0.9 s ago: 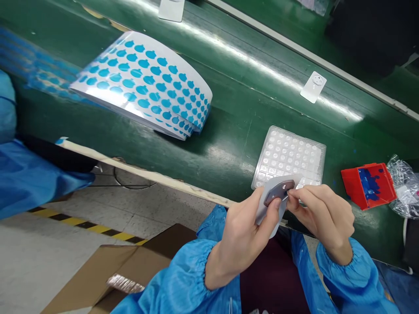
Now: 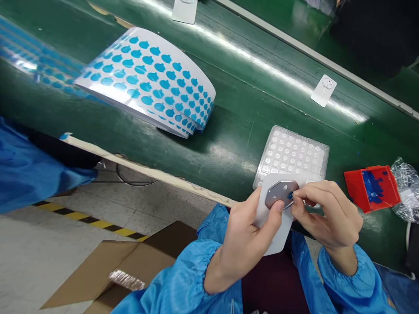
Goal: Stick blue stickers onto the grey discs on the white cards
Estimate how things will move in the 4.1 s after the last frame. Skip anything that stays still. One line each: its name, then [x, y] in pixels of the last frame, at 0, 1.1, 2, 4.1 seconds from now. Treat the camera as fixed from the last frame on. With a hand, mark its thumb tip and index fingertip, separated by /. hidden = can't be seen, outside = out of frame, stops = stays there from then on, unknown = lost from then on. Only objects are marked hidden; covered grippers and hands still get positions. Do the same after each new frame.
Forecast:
white card with grey disc: [276, 214] [278, 222] [278, 208] hidden
small blue sticker: [291, 195] [291, 200] [286, 184] [270, 194]
left hand: [281, 201]/[289, 196] [289, 203]/[290, 202] [286, 180]/[280, 187] unknown
right hand: [297, 190]/[294, 200] [300, 193]/[293, 204] [306, 198]/[297, 194] [282, 222]/[265, 218]

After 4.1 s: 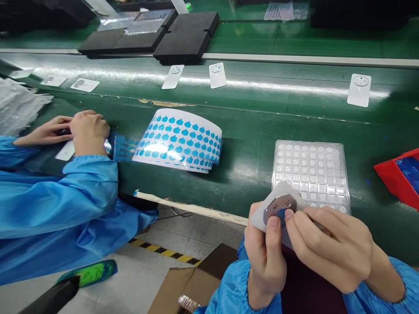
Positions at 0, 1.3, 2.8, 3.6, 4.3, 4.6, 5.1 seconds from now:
white card with grey disc: hidden [267, 214] [293, 226] [294, 225] [292, 219] [293, 216] [290, 216]
right hand: [297, 243]/[281, 239] outside [304, 205]/[298, 205] [301, 202]/[302, 201] [297, 205]/[297, 204] [297, 204]/[305, 204] [332, 186]/[325, 192]

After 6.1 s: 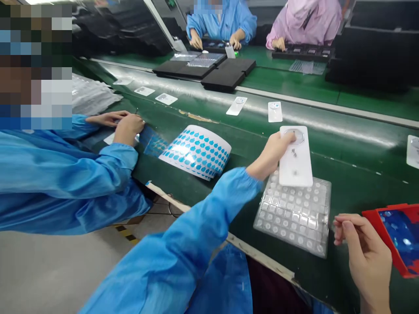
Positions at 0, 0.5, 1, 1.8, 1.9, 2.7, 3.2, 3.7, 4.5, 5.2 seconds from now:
white card with grey disc: [295, 156] [331, 133] stops
white card with grey disc: [275, 112] [282, 107] [281, 137] [277, 245] [275, 244] [276, 254] [274, 251] [275, 243] [255, 226] [264, 230]
small blue sticker: hidden hidden hidden [282, 224] [279, 225] [274, 238] [268, 238] hidden hidden hidden
left hand: [296, 140]/[299, 143] [302, 111]/[294, 106] unknown

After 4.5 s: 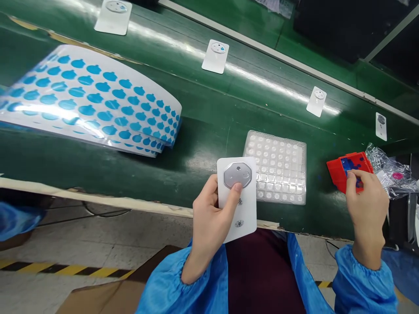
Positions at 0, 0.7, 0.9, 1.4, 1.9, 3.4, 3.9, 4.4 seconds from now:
white card with grey disc: [238, 197] [248, 199] [248, 199] [248, 201] [249, 202] hidden hidden [212, 192]
left hand: [240, 183]/[236, 187] [250, 183]/[248, 185] stops
right hand: [350, 176]/[347, 172] [281, 176]/[279, 175] [281, 176]/[279, 175] [280, 176]/[279, 175] [280, 177]/[280, 177] [298, 79]/[302, 76] [298, 71]/[303, 72] [319, 111]/[313, 121]

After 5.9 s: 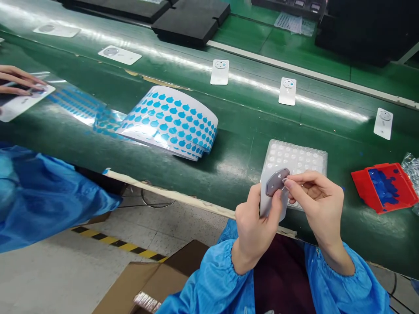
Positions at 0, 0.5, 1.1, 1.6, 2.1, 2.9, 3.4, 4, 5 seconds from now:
white card with grey disc: [274, 193] [277, 199] [296, 90] [273, 81] [280, 90] stops
white card with grey disc: [287, 91] [287, 91] [287, 91] [287, 91] [288, 140] [289, 181] [283, 209] [289, 214] [289, 203]
small blue sticker: [291, 86] [291, 86] hidden hidden hidden [322, 166] [310, 189] [309, 197] [335, 192]
left hand: [276, 191]/[276, 194] [279, 195]/[277, 192] [285, 89]/[280, 99] [288, 87]/[281, 77] unknown
right hand: [285, 183]/[287, 182] [284, 184]/[299, 187] [350, 177]/[334, 173] unknown

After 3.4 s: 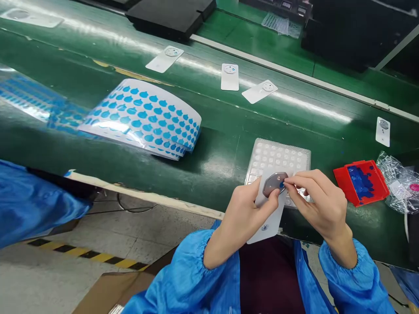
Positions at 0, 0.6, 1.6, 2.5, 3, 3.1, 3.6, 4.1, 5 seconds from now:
white card with grey disc: [268, 208] [271, 212] [273, 200] [253, 198] [253, 198] [255, 199] [263, 205] [262, 203] [265, 200]
small blue sticker: [282, 185] [279, 193] [308, 187] hidden hidden hidden hidden hidden hidden
small clear round sticker: hidden hidden hidden hidden hidden [291, 196] [277, 188] [270, 186] [273, 188]
left hand: [276, 190]/[282, 187] [280, 198]/[284, 200] [270, 192]/[278, 192] [253, 184]/[252, 191] [254, 184]/[254, 192] [256, 186]/[257, 193] [265, 190]/[269, 196] [265, 191]/[272, 186] [265, 197]/[276, 188]
right hand: [290, 183]/[284, 185] [289, 196]/[282, 198] [315, 188]/[316, 196] [296, 200]/[290, 194] [292, 198]/[290, 202] [294, 197]/[291, 202] [278, 186]/[276, 188] [272, 187]/[276, 183] [272, 187]/[285, 187]

